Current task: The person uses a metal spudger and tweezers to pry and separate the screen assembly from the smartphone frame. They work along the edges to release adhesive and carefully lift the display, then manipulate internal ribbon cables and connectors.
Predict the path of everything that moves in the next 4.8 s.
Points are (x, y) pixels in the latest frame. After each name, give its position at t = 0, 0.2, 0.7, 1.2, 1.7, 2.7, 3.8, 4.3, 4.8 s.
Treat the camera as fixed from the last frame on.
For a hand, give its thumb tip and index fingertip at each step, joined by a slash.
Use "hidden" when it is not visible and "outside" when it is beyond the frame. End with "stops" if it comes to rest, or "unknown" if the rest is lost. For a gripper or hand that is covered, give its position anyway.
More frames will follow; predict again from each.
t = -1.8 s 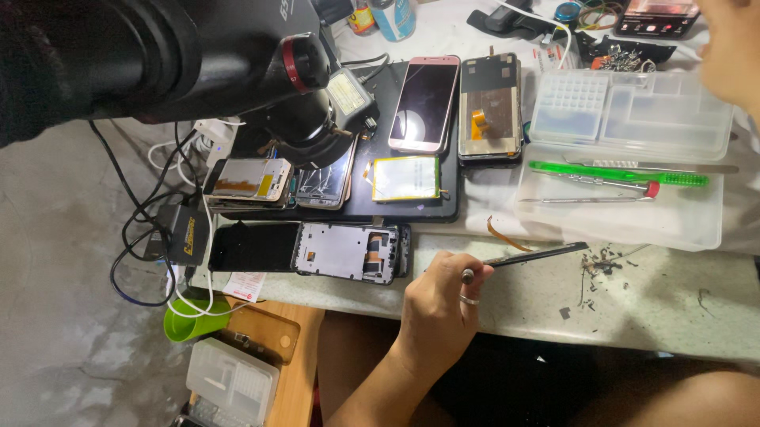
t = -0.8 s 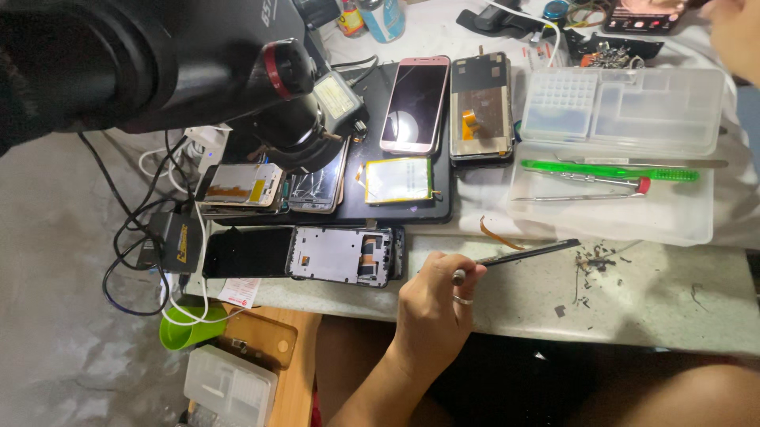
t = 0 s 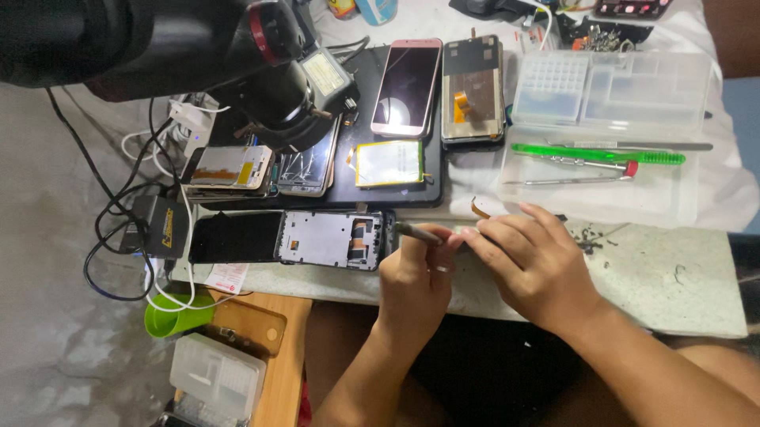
metal pry tool with thick ribbed handle: (422, 235) (414, 229) (409, 247) (455, 258) (402, 212) (392, 239) (385, 249) (380, 252) (391, 257)
left hand: (454, 236)/(443, 232) (452, 231)/(441, 229) (449, 238)/(437, 235) (456, 251)/(454, 239) (445, 225)/(433, 225) (437, 239)/(427, 239) (427, 243)/(419, 244) (416, 244)/(408, 244) (425, 248)/(417, 248)
right hand: (494, 249)/(466, 229) (493, 249)/(467, 234) (482, 243)/(474, 237) (479, 248)/(473, 241) (476, 249)/(478, 241) (476, 255)/(484, 247) (477, 249)/(482, 244) stops

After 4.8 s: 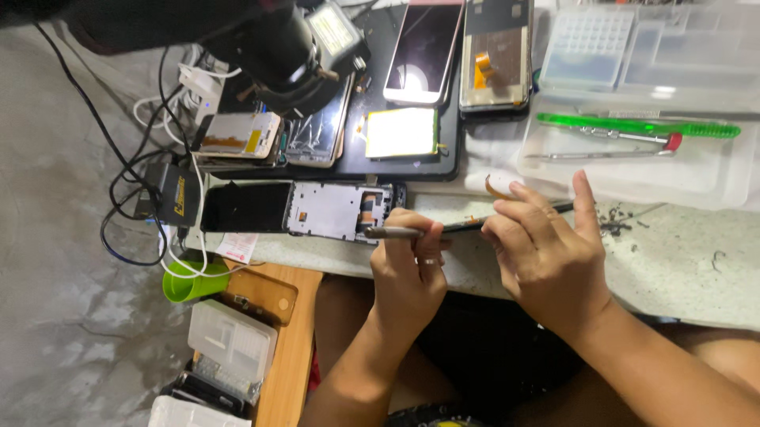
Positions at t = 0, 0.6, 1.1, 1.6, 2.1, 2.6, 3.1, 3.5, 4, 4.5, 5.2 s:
black phone screen assembly with orange ribbon: (477, 224) (477, 225) (477, 226) (483, 216) (500, 201) (483, 210) (481, 188) (499, 186) (490, 188) (491, 189) (508, 186)
metal pry tool with thick ribbed handle: (400, 232) (378, 245) (365, 239) (362, 228) (473, 108) (482, 78) (424, 62) (454, 88) (424, 83) (412, 70) (416, 229)
left hand: (437, 224)/(428, 225) (427, 231)/(417, 227) (417, 229)/(408, 229) (416, 225)/(405, 218) (495, 160)/(471, 145) (490, 142)/(473, 126) (487, 116)/(465, 114) (500, 117)/(480, 113) (486, 127)/(465, 124) (487, 118)/(463, 116) (496, 186)/(478, 172)
right hand: (492, 228)/(494, 220) (492, 231)/(493, 222) (490, 230)/(493, 223) (490, 227)/(494, 216) (462, 223)/(501, 164) (429, 220)/(488, 155) (440, 215)/(500, 149) (436, 205)/(510, 141) (433, 213)/(504, 149) (445, 207)/(516, 149) (447, 198)/(535, 145)

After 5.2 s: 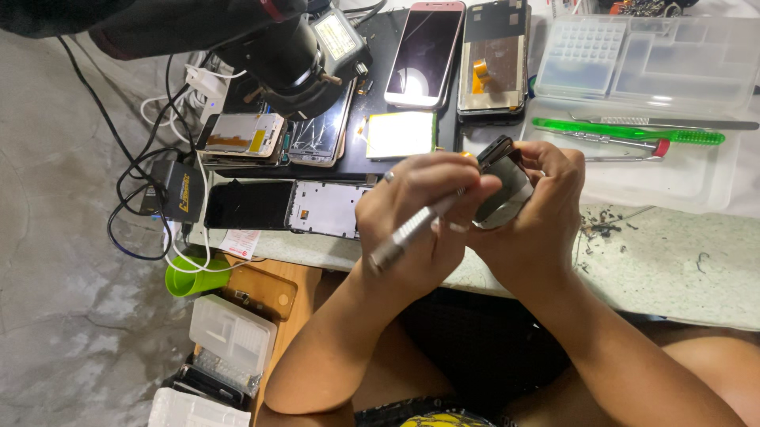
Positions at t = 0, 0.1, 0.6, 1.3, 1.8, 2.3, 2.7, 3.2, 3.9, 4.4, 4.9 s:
metal pry tool with thick ribbed handle: (413, 228) (428, 263) (475, 314) (374, 177) (404, 214) (400, 216) (393, 212) (390, 181) (405, 203) (412, 186) (411, 189)
left hand: (490, 188)/(473, 174) (495, 200)/(475, 185) (510, 217)/(481, 221) (458, 169)/(443, 163) (479, 183)/(457, 173) (463, 186)/(459, 175) (467, 183)/(446, 172) (465, 173)/(447, 165) (479, 179)/(459, 169) (487, 170)/(469, 159) (486, 166)/(469, 159)
right hand: (444, 198)/(529, 148) (451, 193)/(528, 150) (470, 189)/(525, 151) (449, 199)/(530, 146) (450, 195)/(535, 144) (443, 209)/(530, 147) (453, 195)/(533, 148) (454, 200)/(530, 148) (446, 204)/(521, 146) (443, 207)/(523, 145) (436, 209)/(517, 147)

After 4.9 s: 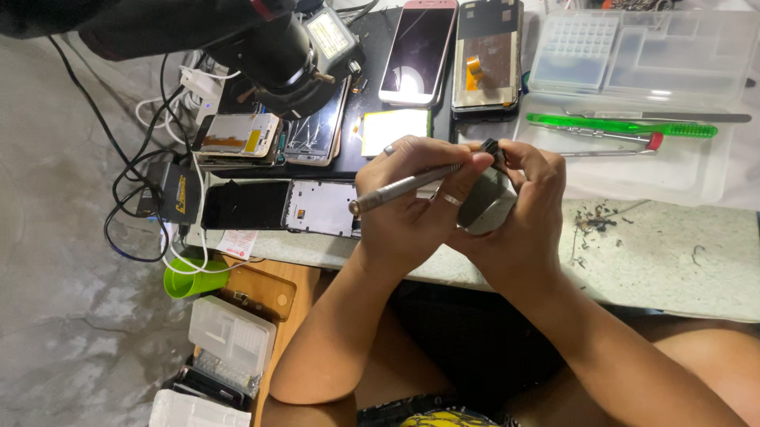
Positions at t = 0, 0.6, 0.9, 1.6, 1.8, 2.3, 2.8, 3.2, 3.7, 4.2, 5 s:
metal pry tool with thick ribbed handle: (406, 186) (390, 132) (438, 163) (417, 118) (402, 134) (400, 200) (405, 246) (420, 189) (413, 181) (431, 217) (397, 147)
left hand: (481, 163)/(464, 156) (479, 140)/(454, 146) (492, 149)/(476, 153) (494, 137)/(474, 140) (485, 144)/(463, 148) (470, 188)/(453, 186) (489, 202)/(468, 192) (483, 185)/(468, 186) (481, 176)/(460, 180) (475, 190)/(458, 198) (471, 163)/(444, 169)
right hand: (432, 207)/(512, 143) (442, 201)/(511, 139) (436, 200)/(509, 140) (441, 206)/(518, 149) (446, 201)/(522, 148) (436, 211)/(526, 147) (442, 224)/(527, 165) (442, 217)/(513, 167) (445, 218)/(508, 164) (446, 202)/(495, 165) (434, 222)/(491, 171)

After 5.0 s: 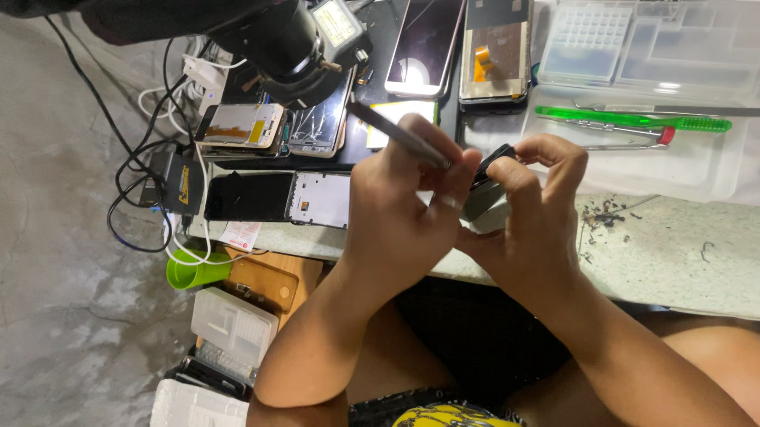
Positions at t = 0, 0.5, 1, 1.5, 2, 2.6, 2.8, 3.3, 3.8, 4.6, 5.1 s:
black phone screen assembly with orange ribbon: (487, 192) (498, 187) (490, 177) (501, 183) (502, 183) (498, 192) (502, 190) (506, 183) (507, 182) (511, 183) (506, 188)
metal pry tool with thick ribbed handle: (404, 138) (421, 208) (467, 297) (399, 266) (470, 323) (394, 163) (400, 165) (409, 178) (409, 182) (413, 194) (417, 181)
left hand: (479, 155)/(451, 161) (485, 176)/(468, 178) (477, 218)/(483, 203) (478, 204)/(465, 194) (502, 225)/(478, 227) (473, 171)/(460, 170) (480, 169)/(461, 167) (486, 167)/(468, 174) stops
right hand: (439, 215)/(498, 164) (452, 195)/(506, 157) (469, 196)/(499, 158) (445, 211)/(516, 150) (468, 199)/(516, 153) (457, 209)/(512, 158) (455, 212)/(514, 158) (458, 197)/(522, 155) (458, 196)/(525, 154) (458, 197)/(528, 152) (453, 201)/(516, 156)

